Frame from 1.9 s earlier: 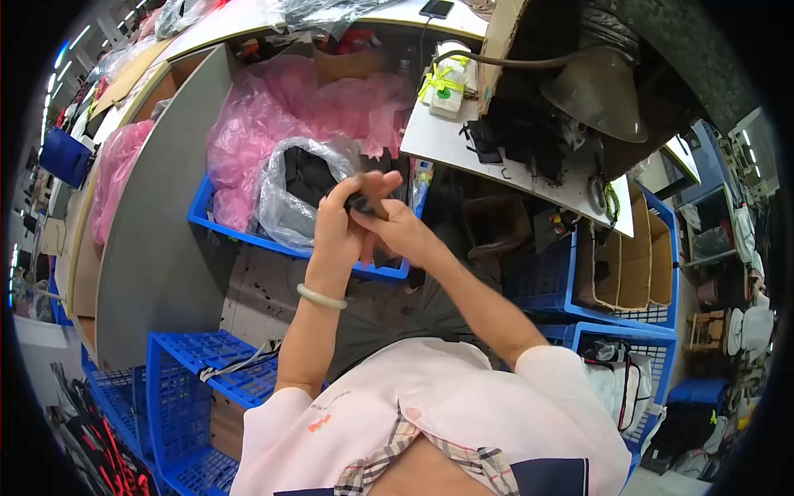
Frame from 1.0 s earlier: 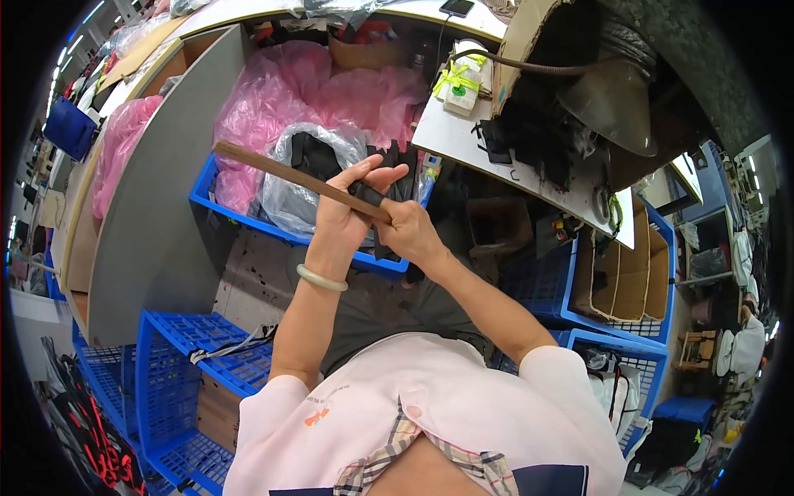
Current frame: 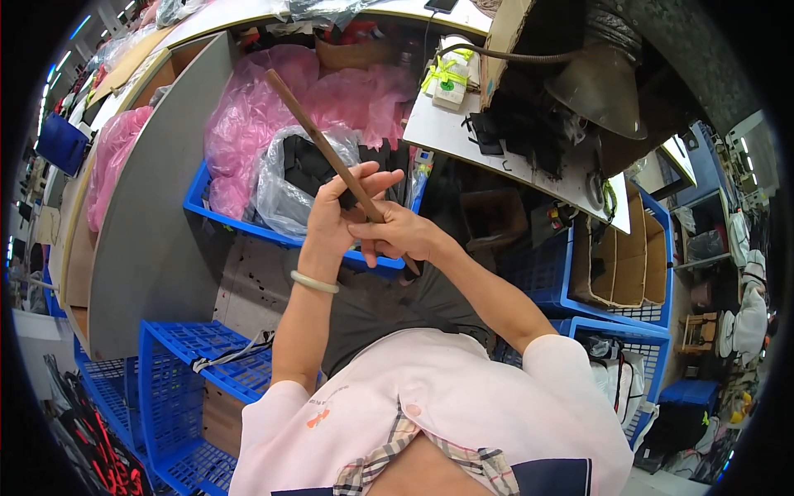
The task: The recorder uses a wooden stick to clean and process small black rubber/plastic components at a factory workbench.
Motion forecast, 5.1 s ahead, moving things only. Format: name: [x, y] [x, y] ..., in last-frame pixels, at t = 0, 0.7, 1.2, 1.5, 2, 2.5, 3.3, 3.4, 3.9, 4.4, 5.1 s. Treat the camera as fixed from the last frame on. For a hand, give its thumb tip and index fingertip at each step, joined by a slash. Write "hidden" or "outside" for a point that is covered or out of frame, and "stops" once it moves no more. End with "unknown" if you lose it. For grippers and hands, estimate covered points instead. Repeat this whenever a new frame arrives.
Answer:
wooden stick: [345, 174] [352, 164] [408, 156] [314, 238] [346, 230] [294, 233] [331, 178] [331, 179] [314, 179] [348, 180] [458, 211]
black fabric sleeve: [351, 198] [349, 206] [350, 208] [345, 212] [335, 204] [334, 195] [308, 158] [304, 153] [237, 141] [287, 137] [293, 147]
left hand: [352, 169]/[372, 172] [344, 170]/[349, 164] [344, 173]/[342, 166] [340, 176]/[343, 185] [330, 174]/[341, 172] [324, 158]/[331, 191] [315, 152]/[337, 179] [308, 148]/[329, 174] [259, 125]/[275, 151] [316, 123]/[328, 153] [323, 144]/[349, 161]
right hand: [355, 222]/[355, 229] [352, 211]/[363, 235] [364, 207]/[365, 206] [369, 245]/[351, 212] [354, 250]/[336, 217] [343, 233]/[330, 205] [374, 228]/[359, 201] [377, 227]/[362, 201] [404, 230]/[390, 207] [403, 217]/[402, 214] [469, 251]/[477, 257]

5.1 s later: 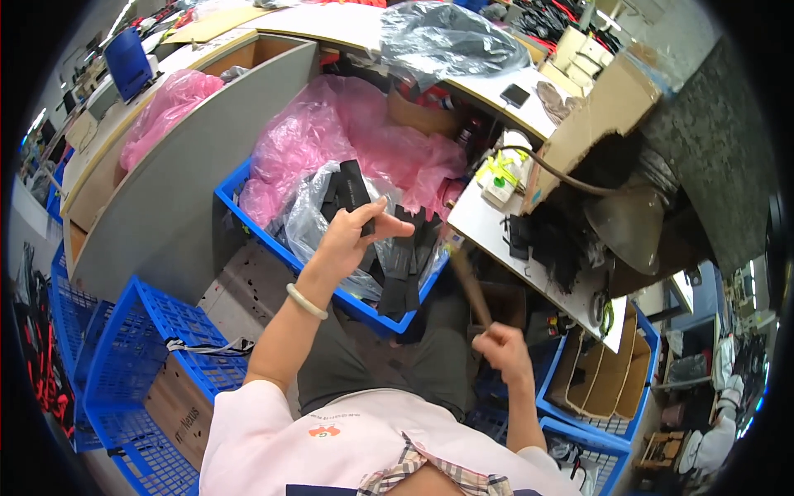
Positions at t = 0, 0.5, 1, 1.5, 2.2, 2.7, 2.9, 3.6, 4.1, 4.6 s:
wooden stick: [476, 298] [466, 217] [414, 274] [358, 216] [376, 139] [361, 249] [375, 244] [473, 257] [460, 249] [487, 258]
black fabric sleeve: [356, 195] [423, 281] [373, 295] [313, 268] [321, 236] [380, 266] [400, 275] [355, 205] [408, 245] [431, 257]
long black strap: hidden hidden hidden [362, 247] [371, 186] [404, 258] [420, 290] [427, 279] [439, 278] [440, 290]
left hand: [383, 202]/[401, 226] [418, 300]/[419, 317] [363, 277]/[377, 270] [319, 254]/[324, 253] [331, 222]/[337, 223] [400, 243]/[400, 251] [420, 247]/[420, 261] [390, 198]/[394, 202] [438, 251]/[432, 260] [449, 253]/[453, 260]
right hand: [475, 335]/[480, 342] [440, 267]/[443, 268] [388, 296]/[394, 302] [359, 245]/[363, 238] [365, 169]/[365, 162] [400, 265]/[417, 249] [425, 274]/[438, 260] [437, 304]/[444, 303] [451, 317]/[456, 316] [452, 293]/[463, 281]

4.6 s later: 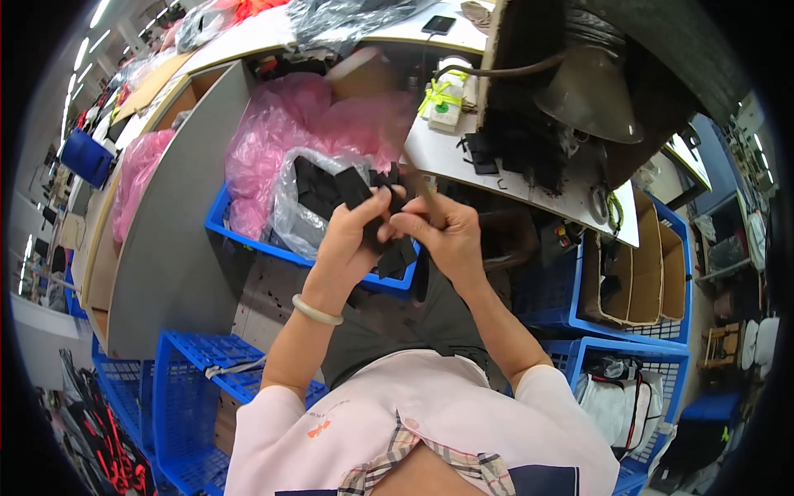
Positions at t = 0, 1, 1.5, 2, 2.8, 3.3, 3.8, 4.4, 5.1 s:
wooden stick: [419, 184] [343, 279] [328, 283] [314, 263] [329, 261] [475, 177] [471, 144] [481, 154] [484, 165]
black fabric sleeve: [361, 205] [332, 211] [321, 209] [313, 207] [339, 217] [340, 186] [358, 221] [346, 244] [363, 242]
long black strap: [382, 233] [342, 221] [339, 221] [335, 217] [326, 211] [319, 160] [327, 194] [318, 238] [340, 235]
left hand: [377, 193]/[387, 199] [341, 192]/[345, 191] [356, 211]/[341, 194] [329, 193]/[324, 184] [333, 180]/[344, 180] [375, 186]/[385, 195] [386, 243]/[399, 247] [406, 251]/[384, 225] [398, 251]/[390, 238]
right hand: [394, 231]/[403, 216] [390, 254]/[384, 243] [386, 258]/[371, 244] [362, 272]/[345, 238] [361, 251]/[354, 226] [403, 211]/[402, 195] [387, 219]/[378, 208] [409, 247]/[402, 230] [398, 222]/[392, 212]

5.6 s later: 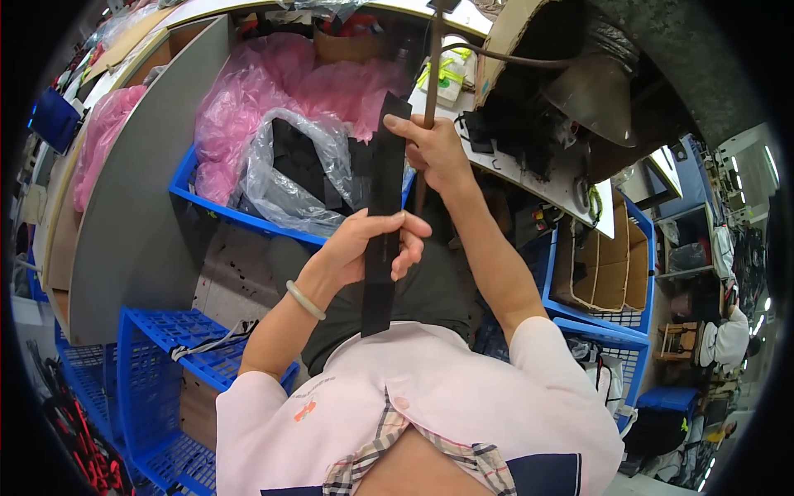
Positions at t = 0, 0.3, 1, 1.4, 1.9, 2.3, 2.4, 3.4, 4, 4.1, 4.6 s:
wooden stick: [431, 105] [396, 118] [400, 169] [393, 153] [360, 143] [354, 167] [334, 181] [507, 171] [555, 166] [553, 170] [547, 189]
black fabric sleeve: [385, 217] [389, 211] [346, 179] [377, 218] [365, 185] [366, 168] [366, 168] hidden hidden hidden hidden
long black strap: [385, 217] [390, 211] [342, 178] [373, 211] [360, 176] [368, 157] [368, 157] hidden hidden hidden hidden
black fabric sleeve: hidden hidden hidden hidden hidden hidden hidden [528, 169] [496, 189] [491, 186] [454, 184]
left hand: [399, 213]/[421, 232] [393, 207]/[411, 220] [349, 169]/[363, 164] [382, 224]/[390, 230] [375, 211]/[379, 216] [313, 200]/[311, 199] [311, 185]/[308, 183] [467, 158]/[473, 141] [488, 179]/[480, 171] [485, 183]/[479, 178] [447, 185]/[447, 191]
right hand: [388, 133]/[416, 145] [381, 178]/[385, 174] [387, 231]/[398, 235] [375, 195]/[382, 201] [364, 169]/[372, 172] [353, 181]/[357, 182] [357, 192]/[359, 188] [519, 178]/[521, 174] [508, 190]/[506, 195] [505, 191]/[503, 197] [487, 207]/[491, 189]

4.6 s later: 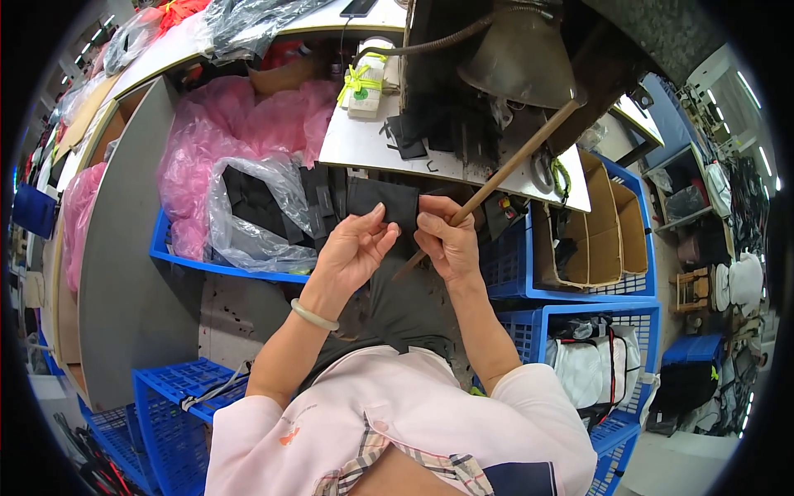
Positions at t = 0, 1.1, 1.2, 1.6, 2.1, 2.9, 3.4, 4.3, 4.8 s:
wooden stick: [490, 186] [438, 182] [433, 191] [452, 177] [382, 176] [432, 137] [385, 128] [362, 138] [370, 111]
black fabric sleeve: [383, 205] [467, 202] [461, 206] [433, 215] [386, 207] [363, 178] [325, 173] [312, 199] [295, 184]
left hand: [378, 207]/[381, 213] [450, 229]/[453, 212] [447, 224]/[449, 216] [429, 221]/[426, 220] [379, 209]/[385, 214] [348, 186]/[365, 180] [328, 180]/[331, 199] [303, 206]/[310, 207] [283, 205]/[297, 195]
right hand: [424, 222]/[425, 201] [463, 223]/[475, 214] [460, 224]/[472, 217] [438, 225]/[443, 222] [390, 204]/[399, 211] [374, 189]/[381, 171] [350, 182]/[347, 165] [322, 210]/[325, 181] [329, 187]/[331, 174]

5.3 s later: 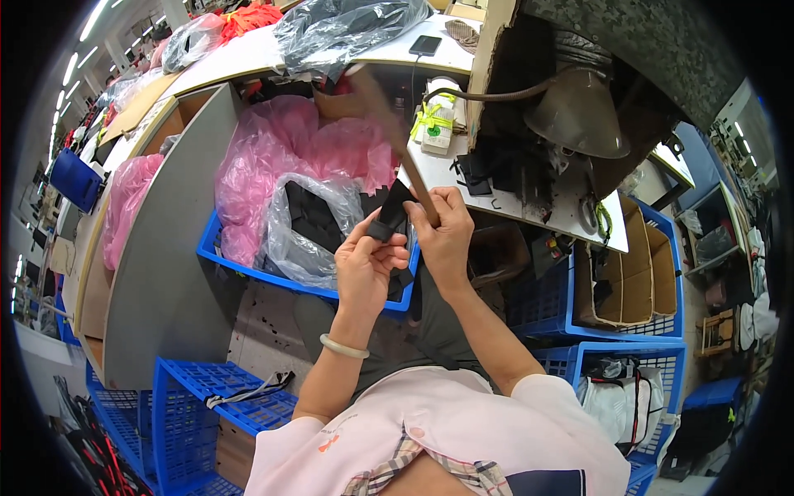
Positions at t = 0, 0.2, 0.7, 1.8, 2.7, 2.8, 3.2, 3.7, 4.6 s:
wooden stick: [412, 171] [438, 168] [420, 187] [352, 217] [343, 233] [351, 233] [320, 258] [317, 281] [340, 236]
black fabric sleeve: [391, 212] [393, 218] [375, 217] [351, 243] [352, 249] [346, 244] [337, 242] [332, 248] [286, 232]
left hand: [378, 236]/[386, 210] [374, 238]/[382, 213] [345, 219]/[364, 207] [355, 221]/[369, 235] [354, 219]/[376, 230] [339, 213]/[363, 221] [325, 213]/[341, 233] [312, 216]/[327, 234] [269, 210]/[281, 221]
right hand: [411, 205]/[418, 191] [417, 208]/[425, 200] [394, 231]/[397, 238] [350, 243]/[347, 260] [352, 265]/[344, 260] [350, 257]/[341, 252] [353, 257]/[346, 247] [361, 288]/[343, 260] [374, 282]/[359, 255]

